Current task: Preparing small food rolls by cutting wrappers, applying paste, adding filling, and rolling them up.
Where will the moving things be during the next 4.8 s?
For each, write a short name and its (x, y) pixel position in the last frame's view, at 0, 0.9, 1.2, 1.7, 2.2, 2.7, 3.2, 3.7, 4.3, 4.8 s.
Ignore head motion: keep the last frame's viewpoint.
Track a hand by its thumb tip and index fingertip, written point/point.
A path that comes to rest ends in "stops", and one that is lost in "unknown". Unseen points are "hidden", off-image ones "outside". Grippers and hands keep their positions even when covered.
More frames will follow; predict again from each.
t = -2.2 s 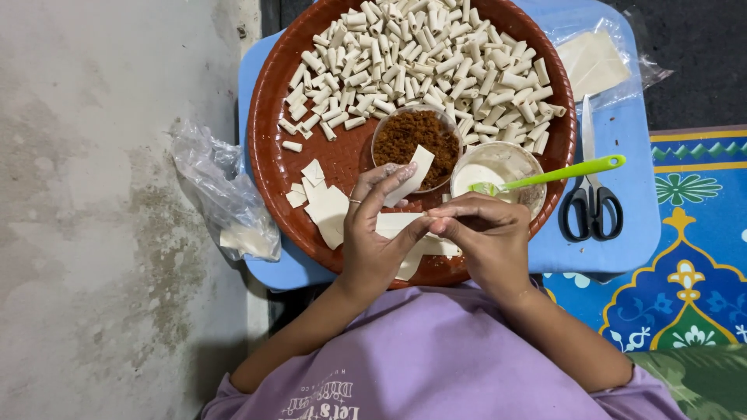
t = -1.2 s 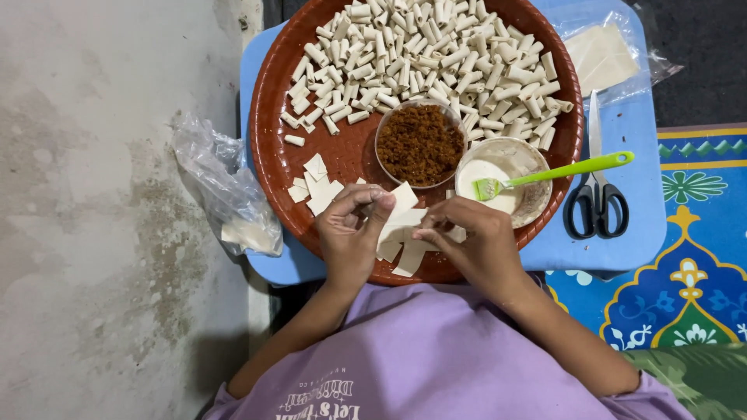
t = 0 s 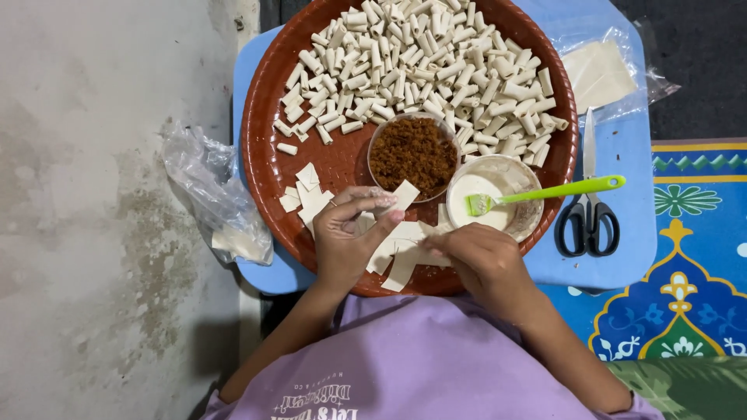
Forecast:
pale wrapper strip: (399, 197) (397, 200) (406, 221) (405, 229) (296, 110) (413, 224) (405, 206) (403, 194) (402, 162) (381, 158)
left hand: (404, 216)/(391, 204) (394, 207)/(385, 202) (398, 220)/(395, 215) (393, 228)/(395, 225) (298, 129)/(303, 107) (417, 226)/(406, 217) (398, 203)/(399, 207) (391, 205)/(398, 189) (391, 189)/(394, 163) (381, 175)/(374, 152)
right hand: (438, 243)/(429, 242) (476, 204)/(486, 208) (475, 210)/(483, 212) (475, 216)/(481, 218) (463, 227)/(471, 226) (436, 246)/(444, 247) (471, 232)/(467, 240) (579, 208)/(675, 185) (524, 164)/(561, 120) (441, 168)/(455, 152)

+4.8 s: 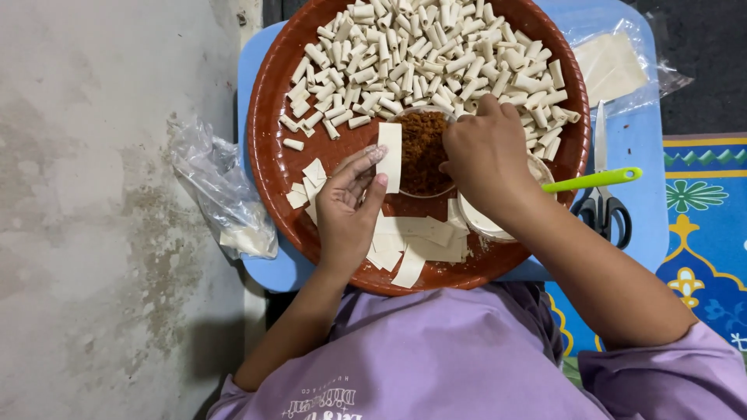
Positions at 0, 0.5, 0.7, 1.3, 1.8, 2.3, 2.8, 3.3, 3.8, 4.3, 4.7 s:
pale wrapper strip: (390, 157) (396, 148) (407, 147) (404, 118) (402, 122) (417, 137) (415, 137) (428, 138) (432, 141) (423, 138) (422, 140)
left hand: (389, 175)/(382, 151) (386, 179)/(387, 145) (397, 179)/(398, 141) (410, 181)/(393, 121) (402, 193)/(398, 128) (405, 192)/(403, 133) (399, 194)/(398, 134) (416, 190)/(408, 138) (426, 180)/(417, 146) (413, 166)/(407, 140) (412, 164)/(403, 141)
right hand: (448, 168)/(463, 152) (461, 155)/(465, 146) (456, 154)/(461, 149) (440, 162)/(446, 159) (455, 144)/(456, 135) (429, 153)/(435, 144) (433, 165)/(427, 155) (437, 171)/(439, 167) (445, 174)/(453, 164) (454, 145)/(443, 150) (447, 164)/(440, 161)

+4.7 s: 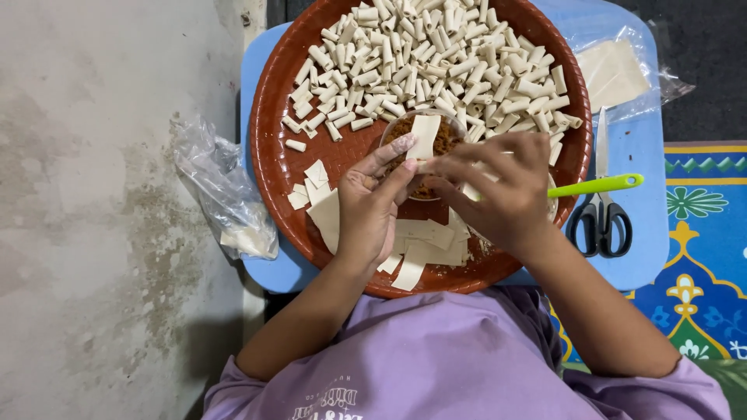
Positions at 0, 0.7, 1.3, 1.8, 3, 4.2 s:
right hand: (448, 166)/(441, 163) (456, 175)/(436, 163) (442, 172)/(443, 159) (437, 170)/(438, 165) (438, 166)/(433, 157) (447, 161)/(466, 127)

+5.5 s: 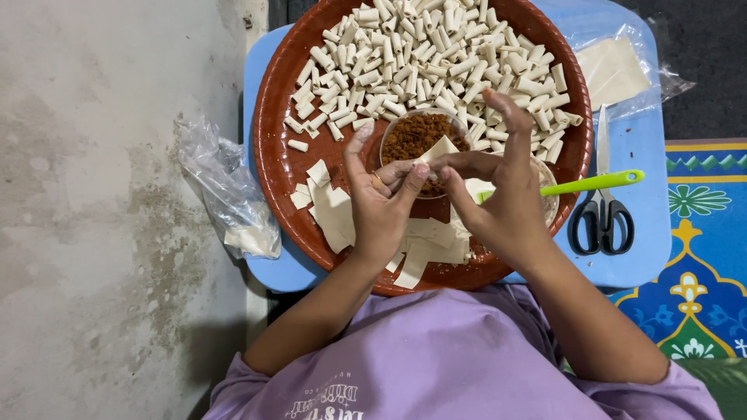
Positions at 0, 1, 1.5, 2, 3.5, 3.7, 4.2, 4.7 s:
pale wrapper strip: (437, 154) (441, 167) (441, 168) (441, 168) (471, 192) (474, 191) (474, 192) (464, 182)
green silicone brush: (561, 188) (561, 188) (536, 205) (584, 205) (586, 198) (611, 199) (604, 196) (586, 192)
left hand: (421, 173)/(373, 128) (426, 176)/(396, 138) (429, 178)/(409, 142) (431, 182)/(408, 148) (455, 200)/(444, 158) (455, 199)/(444, 158) (456, 199)/(443, 155) (453, 192)/(432, 156)
right hand: (446, 173)/(501, 93) (546, 142)/(653, 106) (530, 209)/(532, 208) (584, 210)/(611, 206) (643, 185)/(638, 195) (677, 192)/(676, 197) (638, 174)/(650, 187) (469, 205)/(469, 205)

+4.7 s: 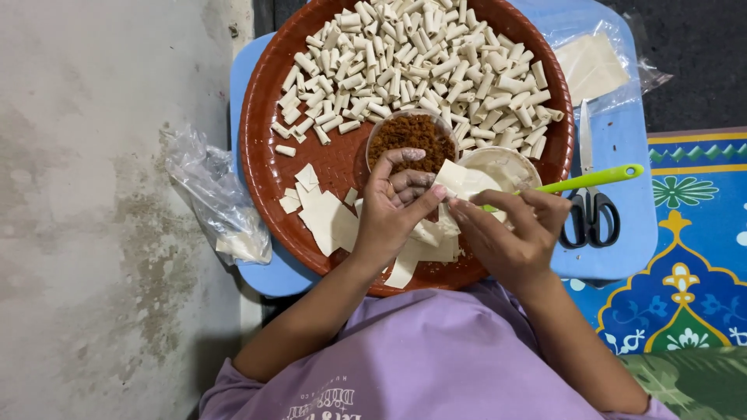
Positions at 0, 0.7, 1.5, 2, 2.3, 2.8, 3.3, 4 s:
pale wrapper strip: (451, 181) (447, 181) (451, 185) (446, 186) (446, 187) (445, 188) (444, 190) (434, 184)
left hand: (440, 191)/(419, 156) (448, 200)/(412, 154) (448, 200)/(410, 153) (447, 198)/(403, 150) (443, 197)/(396, 151) (435, 191)/(394, 151) (437, 188)/(398, 150) (424, 179)/(390, 146)
right hand: (457, 204)/(455, 203) (459, 186)/(463, 185) (459, 195)/(483, 188) (450, 196)/(477, 176) (451, 195)/(461, 184) (445, 203)/(455, 172) (447, 211)/(444, 176) (466, 215)/(449, 200)

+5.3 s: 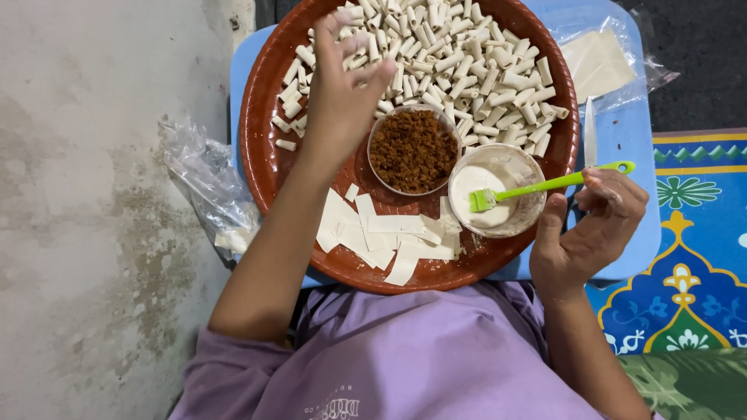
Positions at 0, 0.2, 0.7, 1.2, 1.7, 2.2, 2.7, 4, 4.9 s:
pale wrapper strip: (396, 223) (396, 223) (396, 223) (402, 231) (399, 235) (374, 217) (361, 194) (411, 143) (420, 145)
left hand: (391, 64)/(345, 10) (399, 187)/(399, 173) (378, 237)/(380, 215) (382, 240)/(382, 217) (383, 245)/(387, 227) (367, 238)/(372, 217) (359, 210)/(373, 195) (407, 179)/(406, 147) (423, 192)/(412, 156)
right hand: (559, 196)/(595, 187) (567, 190)/(606, 178) (584, 188)/(622, 179) (577, 187)/(618, 180) (490, 178)/(505, 160) (401, 166)/(384, 117) (412, 155)/(393, 115) (435, 183)/(434, 161) (434, 177)/(478, 143)

